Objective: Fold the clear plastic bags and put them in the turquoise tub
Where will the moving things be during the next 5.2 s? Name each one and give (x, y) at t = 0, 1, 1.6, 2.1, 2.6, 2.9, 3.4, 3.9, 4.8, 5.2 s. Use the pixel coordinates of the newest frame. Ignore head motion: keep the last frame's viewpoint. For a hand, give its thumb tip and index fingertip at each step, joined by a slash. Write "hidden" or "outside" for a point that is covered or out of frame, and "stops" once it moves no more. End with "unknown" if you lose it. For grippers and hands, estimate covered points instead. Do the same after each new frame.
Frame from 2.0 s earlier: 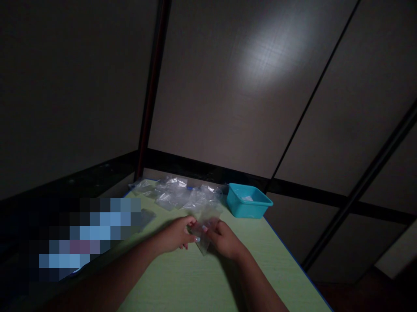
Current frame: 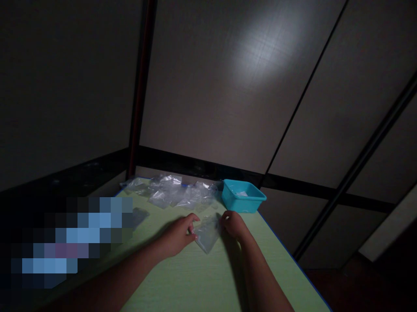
left hand: (196, 236)/(199, 224) (205, 274)/(217, 245) (206, 275)/(217, 250) (206, 277)/(218, 246) (208, 279)/(219, 248) (207, 279)/(219, 249) (207, 282)/(218, 249) (206, 283)/(218, 250) (200, 253)/(199, 259) (198, 265)/(206, 257)
right hand: (223, 220)/(221, 222) (224, 221)/(221, 222) (224, 219)/(222, 222) (224, 218)/(222, 220) (227, 216)/(227, 216) (221, 204)/(207, 206) (233, 200)/(215, 204) (242, 199)/(223, 199) (240, 199)/(226, 200) (239, 199)/(225, 202)

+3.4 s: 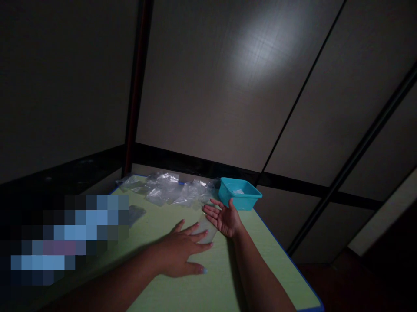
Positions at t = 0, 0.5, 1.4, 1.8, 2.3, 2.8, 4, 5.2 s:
clear plastic bag: (207, 227) (207, 227) (206, 230) (208, 230) (209, 225) (205, 217) (195, 229) (187, 226)
left hand: (203, 277)/(215, 246) (202, 278)/(214, 247) (196, 250)/(196, 256) (195, 261)/(202, 254) (200, 244)/(210, 239) (185, 204)/(197, 205) (191, 230)/(192, 222) (187, 237)/(188, 218)
right hand: (230, 198)/(212, 202) (239, 197)/(220, 197) (236, 197)/(222, 198) (236, 197)/(222, 200) (236, 197)/(222, 199) (239, 197)/(226, 199) (207, 214)/(208, 217) (197, 221)/(199, 223)

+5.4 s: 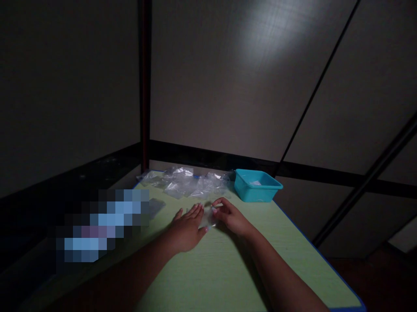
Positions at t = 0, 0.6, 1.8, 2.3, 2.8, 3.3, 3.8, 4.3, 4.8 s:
left hand: (206, 228)/(205, 209) (207, 228)/(206, 209) (200, 222)/(207, 209) (200, 222)/(209, 212) (203, 222)/(208, 209) (207, 228)/(209, 213) (207, 229)/(205, 208) (198, 213)/(200, 201) (199, 220)/(198, 205)
right hand: (213, 212)/(213, 207) (212, 220)/(209, 211) (220, 216)/(215, 217) (214, 219)/(209, 214) (216, 218)/(211, 219) (219, 217)/(207, 209) (206, 223)/(206, 208) (211, 219)/(213, 204) (206, 217)/(205, 201)

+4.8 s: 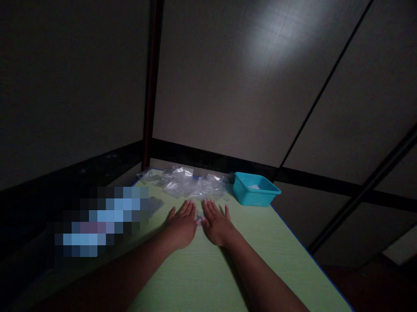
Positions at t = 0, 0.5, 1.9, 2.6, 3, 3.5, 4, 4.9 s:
clear plastic bag: (199, 218) (203, 218) (208, 226) stops
left hand: (197, 221)/(197, 206) (197, 219)/(196, 206) (203, 230)/(205, 211) (207, 231)/(209, 211) (205, 232)/(205, 212) (200, 196)/(201, 194) (187, 187)/(195, 192) (204, 207)/(205, 215)
right hand: (204, 218)/(204, 202) (211, 217)/(211, 203) (219, 220)/(220, 205) (219, 213)/(219, 201) (217, 219)/(216, 205) (219, 215)/(217, 202) (207, 229)/(210, 208) (206, 236)/(211, 209)

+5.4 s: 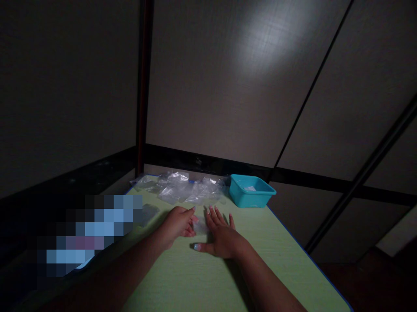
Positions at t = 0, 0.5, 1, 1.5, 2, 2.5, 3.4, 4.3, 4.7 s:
left hand: (198, 206)/(198, 220) (198, 207)/(197, 221) (197, 208)/(196, 224) (199, 205)/(201, 219) (196, 213)/(202, 206) (192, 221)/(201, 218) (201, 223)/(197, 226) (199, 226)/(203, 214) (203, 226)/(208, 214)

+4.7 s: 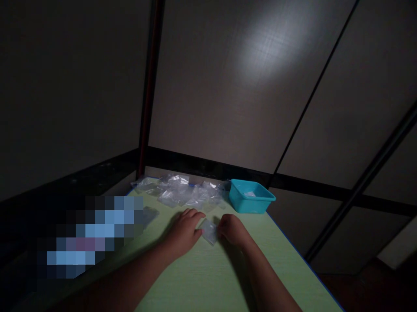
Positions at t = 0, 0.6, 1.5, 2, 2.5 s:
left hand: (202, 231)/(208, 218) (210, 254)/(219, 240) (207, 254)/(212, 241) (195, 222)/(197, 208) (205, 232)/(205, 213)
right hand: (222, 230)/(220, 230) (222, 231)/(218, 223) (208, 229)/(205, 217) (210, 219)/(211, 203) (198, 230)/(198, 212)

